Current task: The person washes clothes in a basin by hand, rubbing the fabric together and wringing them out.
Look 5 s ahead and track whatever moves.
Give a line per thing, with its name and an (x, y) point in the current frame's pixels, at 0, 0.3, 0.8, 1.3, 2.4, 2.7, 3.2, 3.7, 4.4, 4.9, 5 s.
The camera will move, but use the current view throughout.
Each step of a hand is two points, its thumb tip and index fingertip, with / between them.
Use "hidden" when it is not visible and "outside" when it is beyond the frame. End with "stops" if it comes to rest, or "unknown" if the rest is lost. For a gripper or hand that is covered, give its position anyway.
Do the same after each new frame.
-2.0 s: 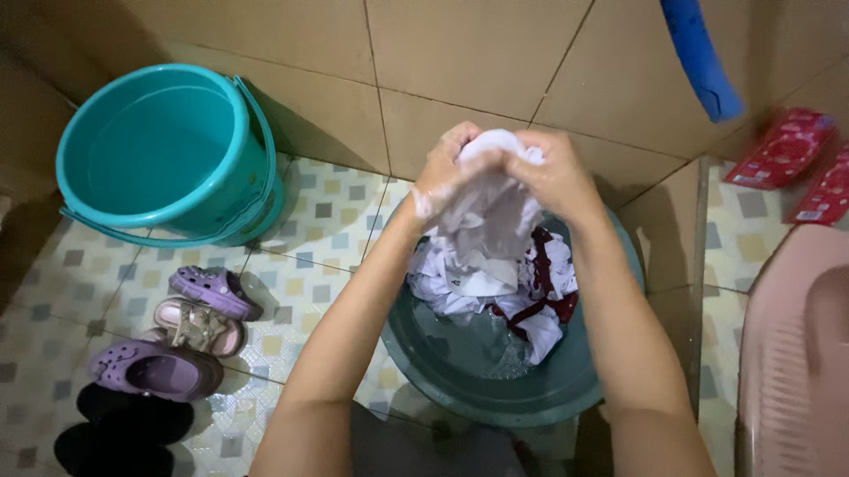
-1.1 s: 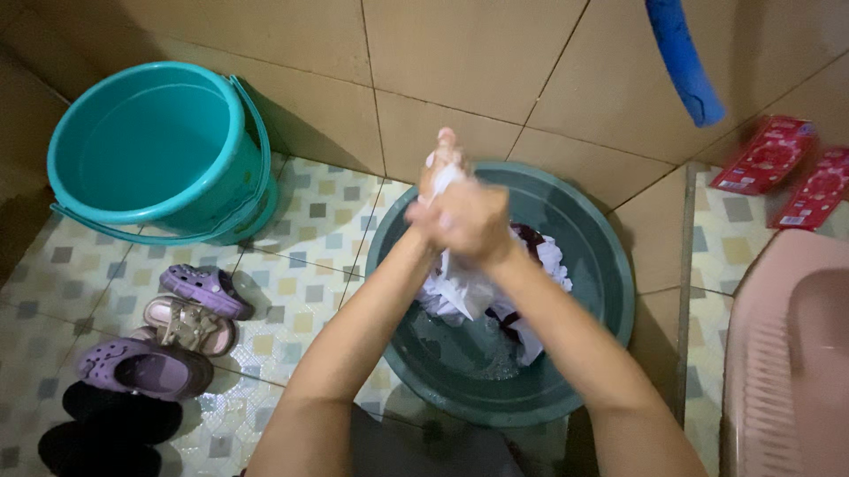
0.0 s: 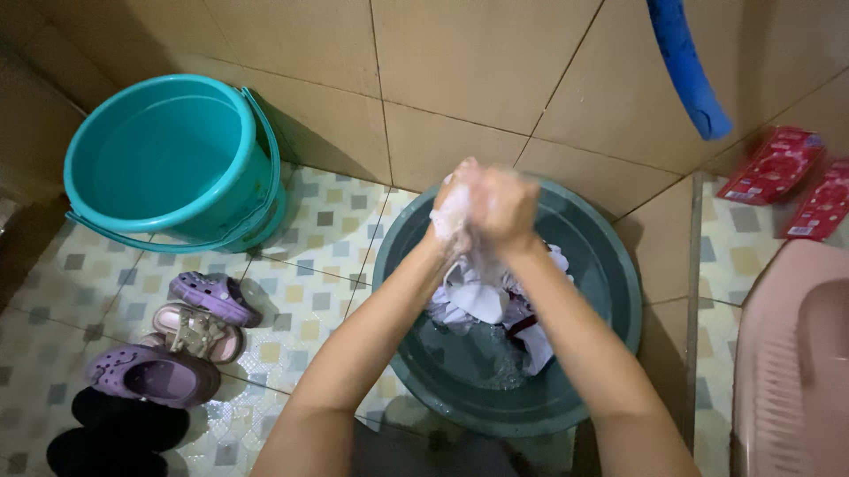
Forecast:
white garment: (475, 258) (478, 250) (484, 245) (492, 223) (460, 258) (466, 271) (465, 263) (480, 235) (475, 225) (462, 247) (481, 252)
left hand: (462, 166)/(480, 170) (469, 171)/(484, 174) (478, 157)/(494, 179) (493, 180)/(487, 162) (457, 148)/(466, 174) (471, 164)/(476, 177) (455, 162)/(464, 169) (480, 134)/(490, 166) (471, 148)/(482, 154) (452, 153)/(467, 138) (482, 163)/(490, 156)
right hand: (473, 185)/(468, 183) (476, 167)/(471, 165) (500, 140)/(504, 162) (505, 170)/(509, 163) (444, 224)/(451, 221) (454, 193)/(464, 203) (447, 223)/(454, 222) (483, 195)/(493, 202) (487, 170)/(480, 175) (448, 216)/(444, 219) (470, 178)/(469, 185)

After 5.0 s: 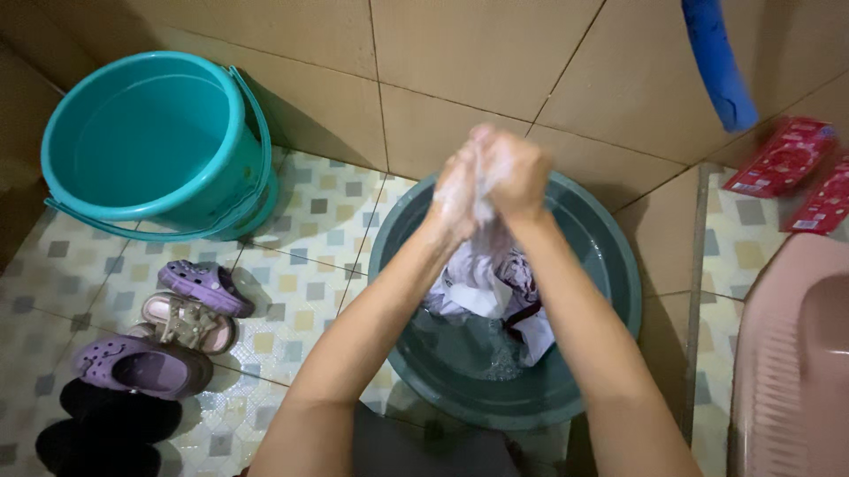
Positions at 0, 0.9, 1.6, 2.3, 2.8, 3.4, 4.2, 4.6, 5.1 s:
white garment: (483, 241) (492, 210) (480, 248) (472, 246) (486, 220) (500, 183) (465, 221) (471, 225) (471, 234)
left hand: (484, 149)/(492, 141) (475, 141)/(468, 146) (461, 131)/(478, 140) (450, 134)/(468, 135) (461, 118)/(496, 130) (484, 149)/(460, 134) (462, 144)/(482, 144) (469, 145)/(485, 157) (465, 151)/(484, 151)
right hand: (472, 165)/(470, 172) (531, 152)/(530, 153) (464, 164)/(471, 165) (454, 174)/(458, 178) (501, 128)/(495, 123) (531, 118)/(526, 114) (436, 186)/(449, 172) (464, 159)/(471, 161) (470, 148)/(479, 163)

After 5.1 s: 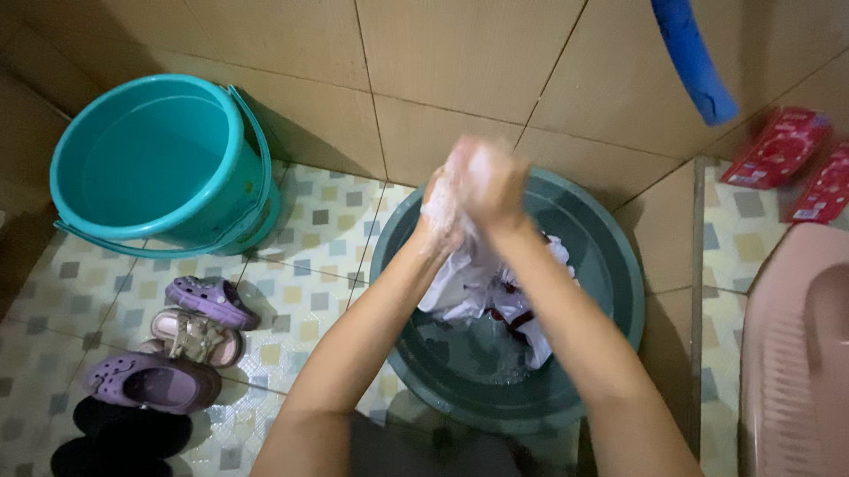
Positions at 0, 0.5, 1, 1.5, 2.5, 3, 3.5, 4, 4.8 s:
white garment: (463, 238) (451, 247) (465, 229) (480, 218) (457, 190) (454, 195) (473, 197) (467, 185) (509, 180)
left hand: (455, 156)/(474, 155) (468, 168)/(466, 148) (460, 155)/(473, 172) (471, 136)/(502, 152) (438, 140)/(468, 148) (441, 158)/(455, 144) (460, 159)/(471, 148) (460, 157)/(470, 146) (498, 175)/(508, 151)
right hand: (457, 153)/(467, 168) (434, 213)/(442, 219) (465, 141)/(468, 147) (505, 121)/(504, 133) (440, 222)/(453, 196) (436, 192)/(442, 188) (457, 150)/(460, 154) (448, 173)/(452, 161) (550, 133)/(533, 101)

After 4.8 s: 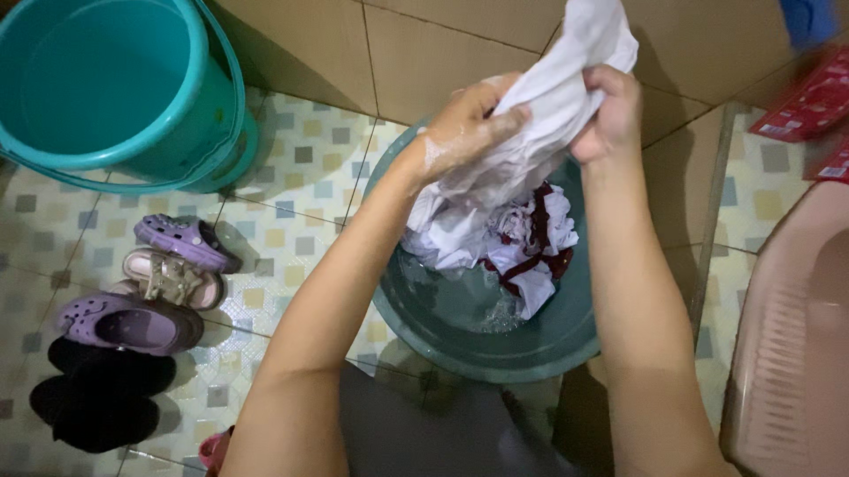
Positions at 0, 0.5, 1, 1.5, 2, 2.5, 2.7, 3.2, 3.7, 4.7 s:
white garment: (531, 126) (491, 158) (476, 166) (452, 173) (487, 163) (517, 130) (540, 109) (477, 155) (488, 158) (501, 161)
left hand: (521, 119)/(533, 91) (479, 106)/(498, 99) (470, 99)/(491, 88) (459, 100)/(464, 126) (518, 97)/(533, 104) (491, 140)/(491, 120) (483, 132)/(470, 129) (471, 120)/(482, 106) (483, 102)/(500, 102) (480, 76)/(502, 103)
right hand: (583, 71)/(566, 31) (491, 80)/(497, 78) (489, 94)/(504, 107) (426, 190)/(440, 187) (540, 93)/(547, 19) (559, 68)/(540, 66) (643, 22)/(606, 16) (467, 108)/(473, 96) (490, 94)/(497, 92) (518, 134)/(517, 120)

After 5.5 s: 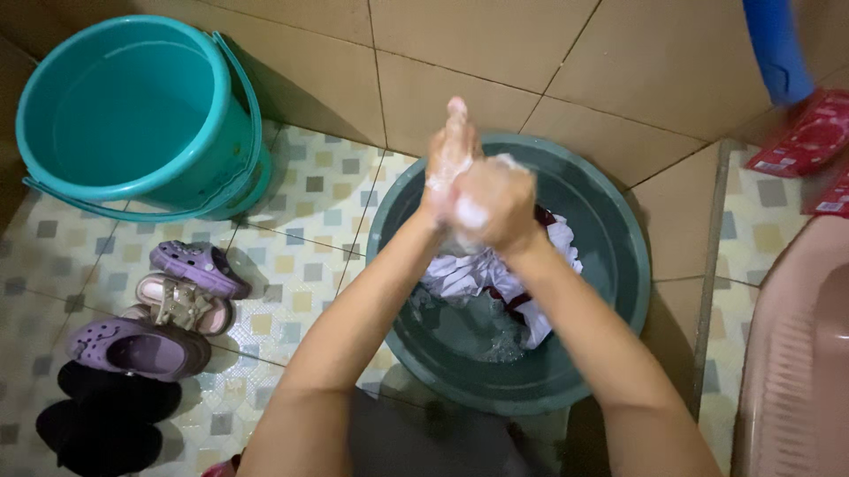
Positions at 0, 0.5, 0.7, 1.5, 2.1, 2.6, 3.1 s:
white garment: (470, 205) (491, 193) (460, 204) (492, 185) (526, 158) (512, 155) (474, 194)
left hand: (455, 102)/(460, 143) (468, 121)/(495, 130) (458, 122)/(475, 114) (493, 82)/(522, 117) (506, 154)/(499, 149) (485, 124)/(490, 128) (478, 114)/(473, 92)
right hand: (454, 189)/(464, 183) (487, 112)/(495, 103) (452, 163)/(463, 155) (517, 109)/(517, 124) (576, 96)/(568, 82) (561, 96)/(566, 78) (457, 160)/(464, 158)

